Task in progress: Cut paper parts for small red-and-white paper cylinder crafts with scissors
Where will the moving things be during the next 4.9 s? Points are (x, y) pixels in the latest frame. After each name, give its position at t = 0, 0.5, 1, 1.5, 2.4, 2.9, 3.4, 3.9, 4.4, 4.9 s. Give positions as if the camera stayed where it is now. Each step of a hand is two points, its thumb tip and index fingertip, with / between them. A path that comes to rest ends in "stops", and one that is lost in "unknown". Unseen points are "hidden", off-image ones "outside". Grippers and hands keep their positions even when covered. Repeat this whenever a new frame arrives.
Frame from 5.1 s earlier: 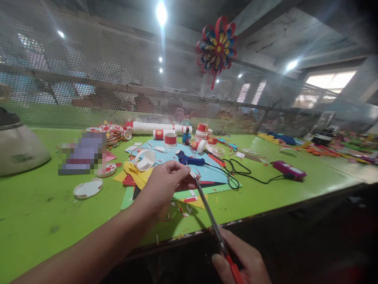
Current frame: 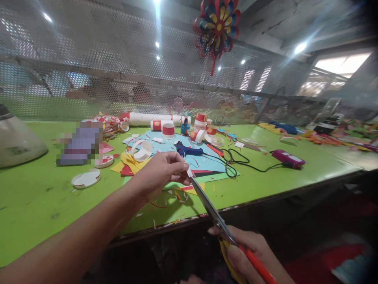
large scissors with red and yellow handles: (223, 229) (222, 230) (224, 231) (222, 225) (219, 224) stops
small red-and-white paper piece: (190, 172) (190, 171) (188, 166) stops
left hand: (193, 167)/(186, 169) (193, 165)/(186, 170) (189, 159)/(184, 163) (193, 157)/(185, 163) (191, 157)/(185, 164) stops
right hand: (228, 246)/(211, 238) (218, 246)/(208, 241) (218, 255)/(208, 239) (217, 242)/(205, 224) (212, 241)/(203, 225) (214, 239)/(203, 226) (212, 240)/(202, 226) (213, 239)/(202, 224) (212, 239)/(201, 225) (212, 240)/(199, 227)

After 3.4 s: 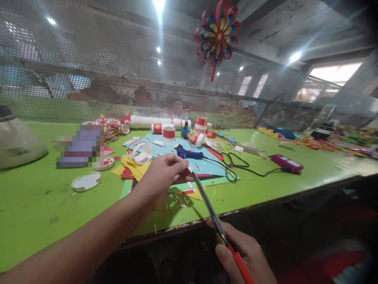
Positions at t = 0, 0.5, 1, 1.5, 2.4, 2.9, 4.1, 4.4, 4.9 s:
large scissors with red and yellow handles: (219, 229) (219, 229) (218, 229) (219, 229) (223, 232) (224, 233) (224, 240) (226, 234) (223, 231)
left hand: (193, 161)/(186, 168) (193, 161)/(184, 168) (192, 162)/(184, 168) (192, 163)/(185, 169) (196, 169)/(186, 172) (197, 169)/(186, 172) (194, 164)/(184, 168) stops
right hand: (214, 245)/(204, 230) (214, 244)/(203, 229) (214, 244)/(203, 230) (213, 245)/(201, 232) (226, 251)/(209, 241) (226, 252)/(210, 244) (223, 268)/(210, 253) (226, 255)/(212, 236) (222, 248)/(208, 230)

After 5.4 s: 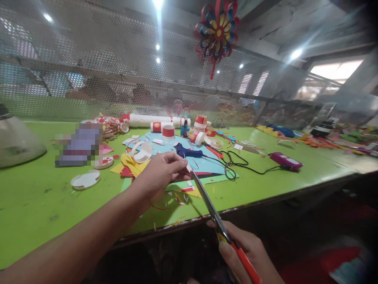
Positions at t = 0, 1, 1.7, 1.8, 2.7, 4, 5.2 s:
left hand: (191, 162)/(184, 166) (191, 163)/(184, 167) (192, 163)/(184, 167) (193, 163)/(184, 167) (195, 170)/(185, 172) (192, 166)/(184, 170) (193, 163)/(185, 166)
right hand: (216, 242)/(205, 226) (215, 240)/(204, 228) (215, 239)/(204, 228) (214, 240)/(202, 230) (229, 249)/(211, 238) (224, 250)/(212, 237) (218, 244)/(206, 231)

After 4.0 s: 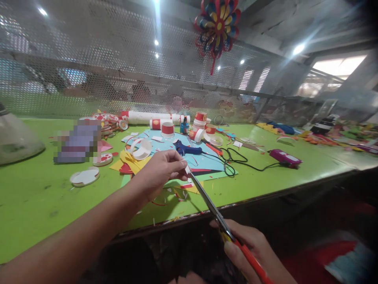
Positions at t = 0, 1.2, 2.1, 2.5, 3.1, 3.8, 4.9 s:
large scissors with red and yellow handles: (223, 226) (218, 221) (216, 220) (225, 216) (220, 218) (215, 217) (214, 218)
small red-and-white paper piece: (187, 170) (188, 165) (188, 164) (183, 157) (188, 161) (190, 166) (190, 167)
left hand: (191, 163)/(182, 167) (192, 159)/(183, 163) (192, 159)/(184, 163) (186, 152)/(180, 158) (190, 155)/(183, 160) (195, 160)/(185, 164) (195, 160)/(184, 166)
right hand: (222, 244)/(210, 232) (216, 239)/(205, 226) (212, 236)/(203, 227) (220, 226)/(210, 223) (222, 235)/(207, 224) (213, 229)/(198, 222) (211, 231)/(198, 220)

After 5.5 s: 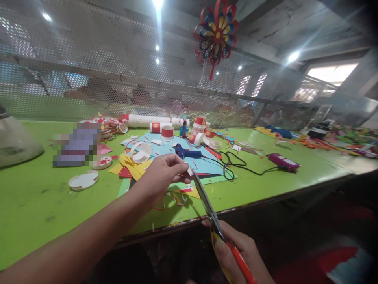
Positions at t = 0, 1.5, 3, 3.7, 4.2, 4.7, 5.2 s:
large scissors with red and yellow handles: (215, 225) (214, 224) (220, 229) (221, 231) (224, 233) stops
left hand: (195, 165)/(186, 171) (193, 166)/(185, 171) (194, 167)/(185, 170) (193, 172)/(186, 174) (193, 174)/(186, 175) (193, 173)/(186, 175) (192, 169)/(186, 173)
right hand: (214, 238)/(200, 227) (211, 237)/(200, 228) (221, 244)/(206, 240) (225, 250)/(209, 239) (225, 251)/(210, 238) (227, 254)/(212, 239) (229, 256)/(213, 238)

